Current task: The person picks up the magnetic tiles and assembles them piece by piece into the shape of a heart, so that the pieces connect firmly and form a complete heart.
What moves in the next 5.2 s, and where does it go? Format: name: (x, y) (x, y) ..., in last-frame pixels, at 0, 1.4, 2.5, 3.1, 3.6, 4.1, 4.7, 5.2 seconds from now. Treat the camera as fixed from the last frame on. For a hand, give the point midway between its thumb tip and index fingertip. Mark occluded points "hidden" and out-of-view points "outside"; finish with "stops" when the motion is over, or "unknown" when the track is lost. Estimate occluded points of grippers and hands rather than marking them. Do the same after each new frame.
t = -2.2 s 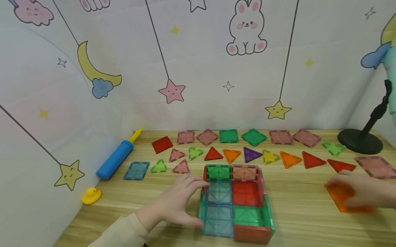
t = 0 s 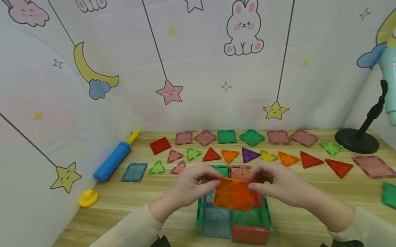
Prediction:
orange square tile: (233, 194) (216, 231) stops
green square tile: (390, 195) (390, 195) (390, 195) (390, 195) (390, 195) (366, 204) (314, 202) (311, 199)
left hand: (217, 181) (199, 224) (200, 224) (197, 195) (160, 176) (149, 176) (144, 173) (141, 175)
right hand: (245, 182) (226, 228) (233, 231) (267, 190) (350, 183) (340, 195) (307, 206) (303, 205)

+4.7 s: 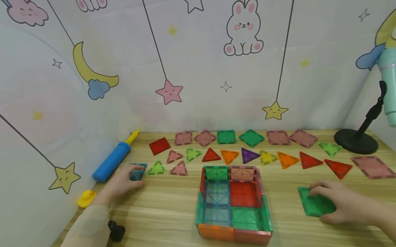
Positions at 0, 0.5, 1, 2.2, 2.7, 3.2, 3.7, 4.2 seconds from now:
green square tile: (316, 202) (313, 199) (313, 188) (248, 179) (248, 180) (248, 179) (250, 179) (248, 175)
blue square tile: (137, 172) (136, 172) (138, 172) (187, 167) (218, 178) stops
red square tile: (160, 145) (160, 145) (160, 145) (160, 145) (160, 145) (160, 145) (160, 145) (150, 149)
left hand: (143, 174) (140, 175) (138, 175) (184, 171) (213, 180) (209, 172) (164, 149) (149, 154)
right hand: (307, 206) (302, 206) (294, 191) (237, 181) stops

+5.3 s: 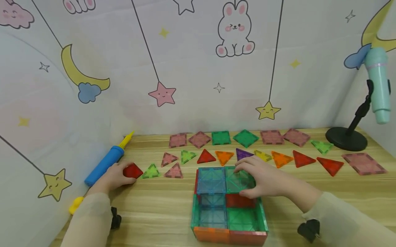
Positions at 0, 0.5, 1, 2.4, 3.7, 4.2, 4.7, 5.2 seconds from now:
red square tile: (132, 172) (138, 164) (189, 183) (213, 210) stops
left hand: (133, 170) (138, 160) (188, 177) (183, 158) (171, 143) (175, 138) (178, 142) (178, 143)

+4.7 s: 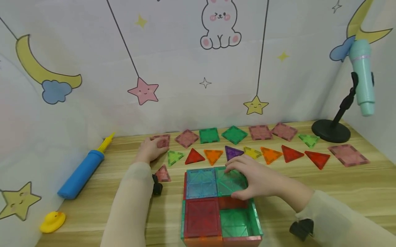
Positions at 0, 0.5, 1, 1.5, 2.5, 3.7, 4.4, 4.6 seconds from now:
orange square tile: (204, 242) (204, 242) (204, 242) (204, 242) (204, 242) (208, 246) stops
pink square tile: (161, 141) (161, 141) (161, 135) (207, 165) (240, 217) (243, 217) (245, 220) (245, 220)
light green triangle tile: (133, 180) (133, 180) (133, 180) (133, 180) (133, 180) (133, 180) (140, 179) (150, 181)
left hand: (164, 142) (164, 143) (161, 134) (199, 165) (212, 196) (186, 188) (144, 174) (155, 177)
right hand: (224, 182) (224, 183) (224, 183) (220, 164) (236, 214) (238, 180) stops

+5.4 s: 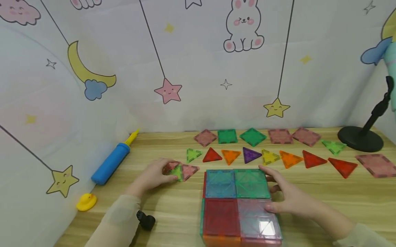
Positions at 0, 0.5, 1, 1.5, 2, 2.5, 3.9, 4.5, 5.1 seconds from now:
orange square tile: (222, 241) (222, 241) (222, 241) (222, 241) (222, 241) (222, 241) (222, 241) (212, 238) (165, 228)
magnetic tile box: (239, 208) (239, 208) (239, 208) (239, 208) (239, 208) (239, 208) (239, 208) (230, 206) (184, 202)
green square tile: (252, 184) (252, 184) (252, 184) (252, 184) (252, 184) (252, 184) (252, 184) (244, 182) (202, 177)
blue square tile: (220, 184) (220, 184) (220, 184) (220, 184) (220, 184) (220, 184) (220, 184) (214, 182) (174, 177)
red square tile: (221, 217) (221, 217) (221, 217) (221, 217) (221, 217) (221, 217) (221, 217) (212, 214) (165, 205)
pink square tile: (258, 218) (258, 218) (258, 218) (258, 218) (258, 218) (258, 218) (258, 218) (249, 216) (198, 207)
light green triangle tile: (177, 173) (171, 177) (169, 181) (171, 183) (170, 183) (171, 182) (171, 185) (163, 172) (163, 157)
pink triangle tile: (189, 171) (183, 174) (180, 177) (181, 179) (181, 179) (181, 179) (181, 179) (172, 163) (173, 147)
pink triangle tile: (173, 165) hidden hidden hidden hidden hidden hidden (155, 170) (181, 176)
left hand: (175, 167) (174, 176) (173, 179) (173, 178) (171, 179) (176, 180) (172, 183) (165, 170) (166, 153)
right hand: (256, 182) (255, 181) (257, 181) (257, 181) (257, 181) (257, 181) (258, 181) (251, 183) (208, 178)

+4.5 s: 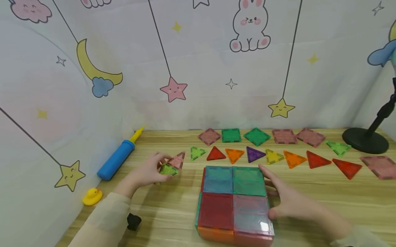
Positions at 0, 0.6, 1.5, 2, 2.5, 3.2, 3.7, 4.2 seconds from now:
orange square tile: (216, 235) (169, 223) hidden hidden (141, 216) stops
magnetic tile box: (234, 204) (189, 198) (162, 189) stops
green square tile: (249, 180) (206, 175) (178, 168) stops
blue square tile: (218, 180) (179, 174) (153, 169) stops
red square tile: (217, 211) (171, 201) (143, 194) stops
pink square tile: (252, 213) (202, 204) (171, 195) stops
light green triangle tile: (168, 169) (170, 153) (258, 168) (273, 184) (281, 184) (272, 187) (246, 193) (240, 197)
pink triangle tile: (178, 161) (180, 143) (260, 146) (272, 159) (279, 167) (267, 175) (253, 180) (239, 184)
pink triangle tile: (161, 167) (188, 172) (250, 184) (268, 198) (278, 204) (273, 212) (247, 220) (241, 224)
left hand: (170, 167) (171, 150) (254, 156) (264, 183) (218, 202) (250, 195) (246, 193) (239, 193)
right hand: (255, 182) (212, 176) (255, 157) (268, 168) (274, 172) (264, 177) (239, 182) (237, 160)

